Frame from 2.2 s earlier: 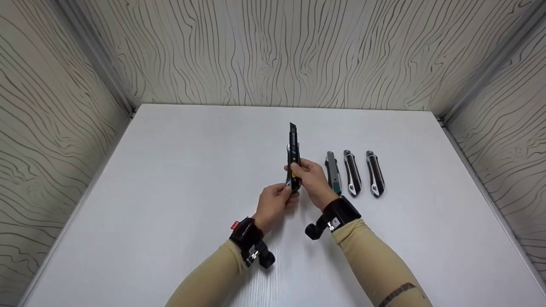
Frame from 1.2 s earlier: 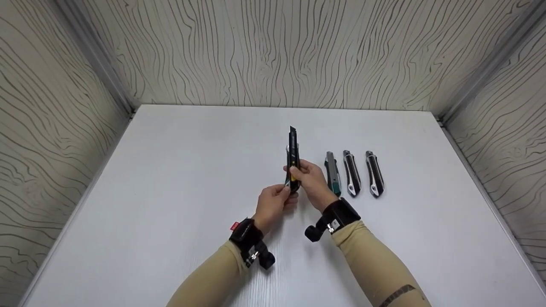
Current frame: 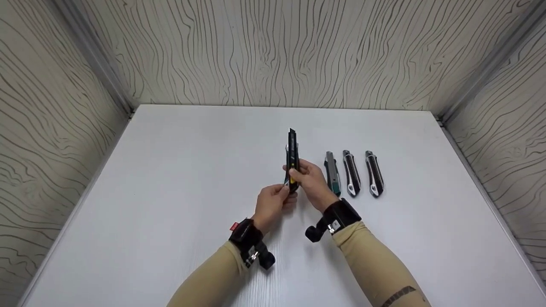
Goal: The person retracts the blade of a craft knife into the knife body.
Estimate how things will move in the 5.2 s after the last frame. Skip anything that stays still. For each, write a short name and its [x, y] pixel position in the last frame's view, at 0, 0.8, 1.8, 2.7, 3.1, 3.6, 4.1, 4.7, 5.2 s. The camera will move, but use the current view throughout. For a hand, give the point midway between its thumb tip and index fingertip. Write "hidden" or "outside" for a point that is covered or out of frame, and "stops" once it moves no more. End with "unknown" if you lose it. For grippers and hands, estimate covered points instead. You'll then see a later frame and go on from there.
black craft knife with yellow slider: [293, 163] [293, 161] [292, 161] [291, 161] [291, 162] [292, 162] [294, 164] [309, 166] [312, 171]
left hand: [299, 196] [299, 194] [297, 194] [297, 195] [297, 194] [297, 196] [301, 198] [313, 201] [314, 206]
right hand: [297, 173] [297, 172] [296, 173] [295, 175] [295, 175] [297, 177] [301, 177] [315, 180] [320, 183]

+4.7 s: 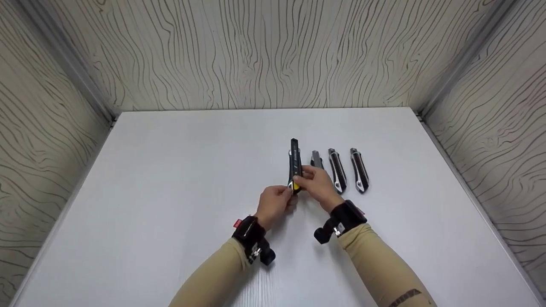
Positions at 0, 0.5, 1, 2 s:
left hand: [302, 201] [303, 205] [292, 203] [287, 202]

